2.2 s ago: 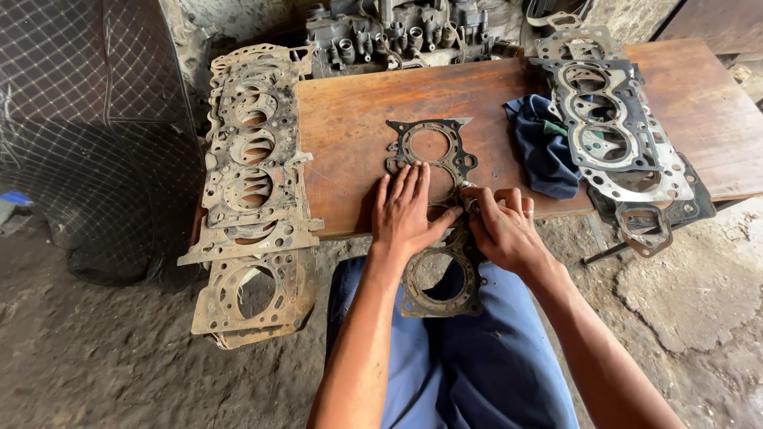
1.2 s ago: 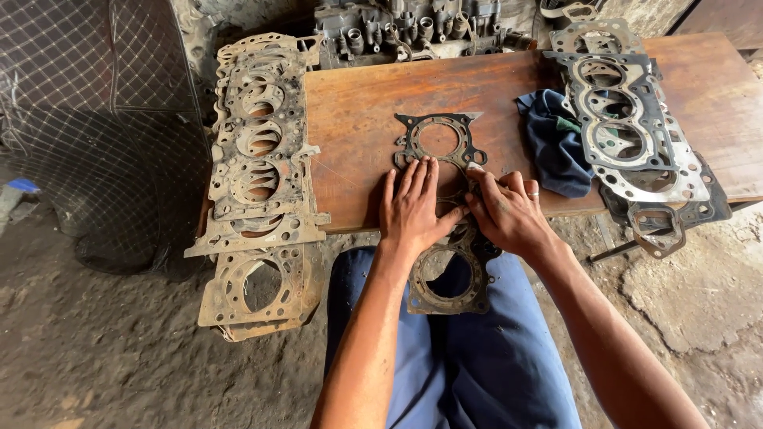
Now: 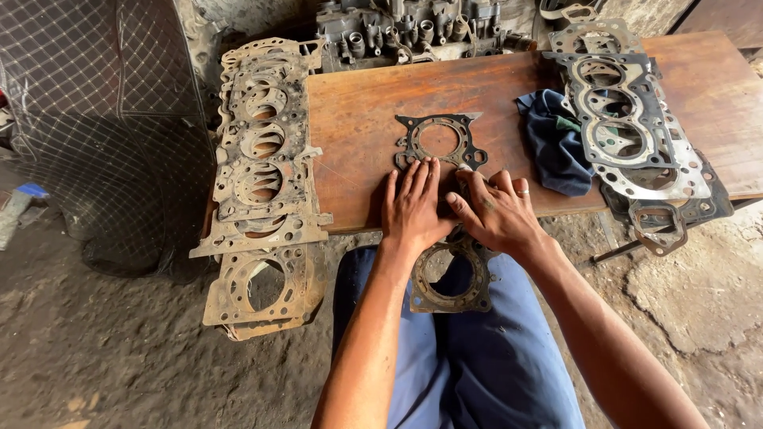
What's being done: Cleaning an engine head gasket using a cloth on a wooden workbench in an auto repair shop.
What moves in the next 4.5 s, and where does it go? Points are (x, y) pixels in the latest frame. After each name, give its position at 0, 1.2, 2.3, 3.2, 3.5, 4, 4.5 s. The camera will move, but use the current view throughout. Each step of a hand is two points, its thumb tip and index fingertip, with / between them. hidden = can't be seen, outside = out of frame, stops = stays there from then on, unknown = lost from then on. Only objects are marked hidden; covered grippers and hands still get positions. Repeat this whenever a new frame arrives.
dark four-bore head gasket: (445, 206) (445, 206) (444, 207) (443, 206) (443, 202) (431, 174) (433, 175)
small dirty patterned rag: (465, 184) (474, 189) (470, 184) (477, 202) (499, 213) (503, 197) (502, 198)
left hand: (460, 214)/(435, 162) (464, 212)/(432, 160) (464, 213)/(435, 158) (472, 211)/(429, 152) (469, 203)/(429, 147) (452, 173)/(418, 125) (452, 181)/(434, 152)
right hand: (447, 198)/(461, 177) (457, 209)/(469, 189) (457, 192)/(466, 176) (476, 212)/(475, 191) (508, 193)/(500, 172) (495, 180)/(522, 143) (495, 181)/(512, 146)

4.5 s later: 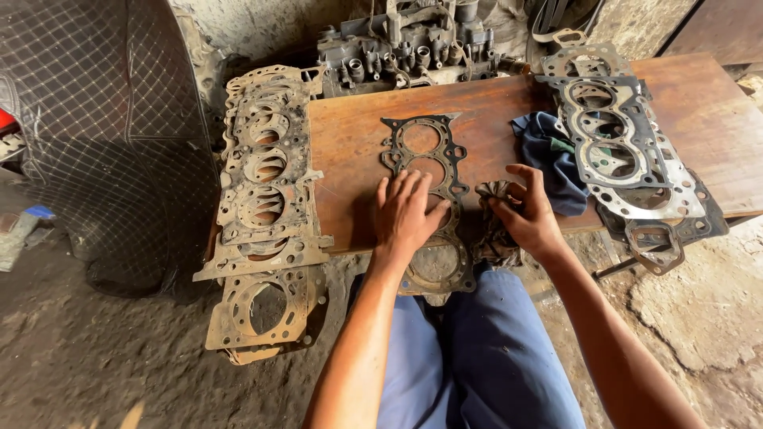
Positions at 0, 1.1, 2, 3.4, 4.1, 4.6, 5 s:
small dirty patterned rag: (497, 220) (490, 216) (455, 206) (451, 187) (458, 210) (452, 195) (459, 197)
left hand: (448, 203)/(430, 176) (480, 221)/(478, 218) (450, 236)/(413, 178) (452, 240)/(413, 178) (440, 236)/(413, 179) (446, 233)/(413, 179) (441, 228)/(413, 180)
right hand: (489, 203)/(506, 170) (479, 196)/(499, 151) (438, 224)/(452, 198) (424, 195)/(450, 180) (439, 233)/(462, 207) (434, 212)/(457, 187) (436, 212)/(465, 186)

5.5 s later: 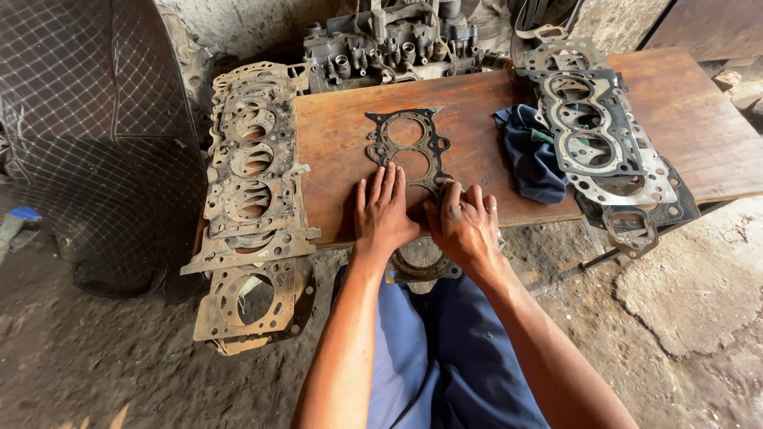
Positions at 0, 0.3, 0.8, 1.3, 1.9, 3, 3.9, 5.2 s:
small dirty patterned rag: (440, 194) (435, 193) (431, 190) (429, 184) (442, 183) (436, 189) (442, 203) (423, 175)
left hand: (423, 217)/(398, 170) (431, 223)/(398, 170) (431, 231)/(400, 171) (429, 228)/(399, 169) (429, 220)/(398, 169) (440, 225)/(397, 169) stops
right hand: (428, 208)/(448, 197) (427, 209)/(443, 198) (425, 208)/(435, 196) (426, 208)/(435, 191) (430, 210)/(447, 180) (430, 207)/(444, 194) (434, 216)/(444, 201) (409, 189)/(424, 172)

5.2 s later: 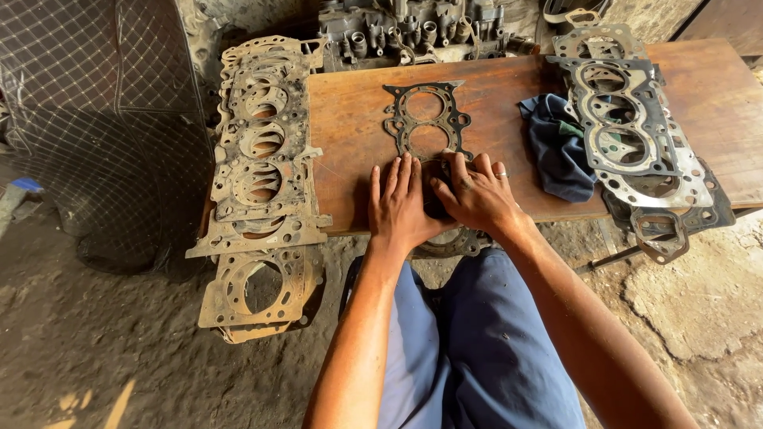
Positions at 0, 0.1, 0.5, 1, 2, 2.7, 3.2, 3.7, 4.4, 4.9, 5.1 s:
small dirty patterned rag: (446, 166) (446, 163) (448, 154) (449, 169) (448, 172) (447, 167) (450, 163) (467, 183) (474, 202) (466, 172) (465, 181)
right hand: (430, 181)/(447, 162) (426, 180)/(442, 159) (433, 169)/(449, 153) (433, 185)/(451, 172) (431, 186)/(448, 172) (433, 180)/(449, 167) (435, 176)/(453, 165) (451, 200)/(467, 184) (457, 224)/(470, 200) (448, 195)/(464, 173) (448, 204)/(465, 178)

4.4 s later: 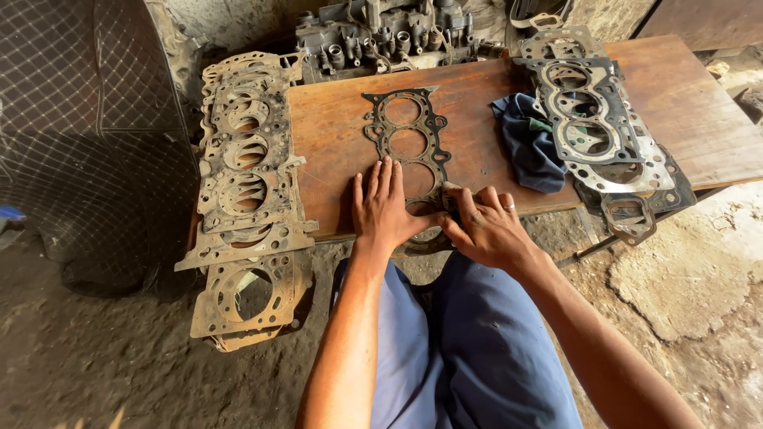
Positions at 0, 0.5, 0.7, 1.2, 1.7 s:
small dirty patterned rag: (451, 198) (442, 171) (442, 179) (439, 196) (440, 207)
right hand: (436, 220)/(448, 197) (426, 194)/(440, 172) (427, 202)/(442, 177) (427, 221)/(438, 194) (431, 233)/(439, 204)

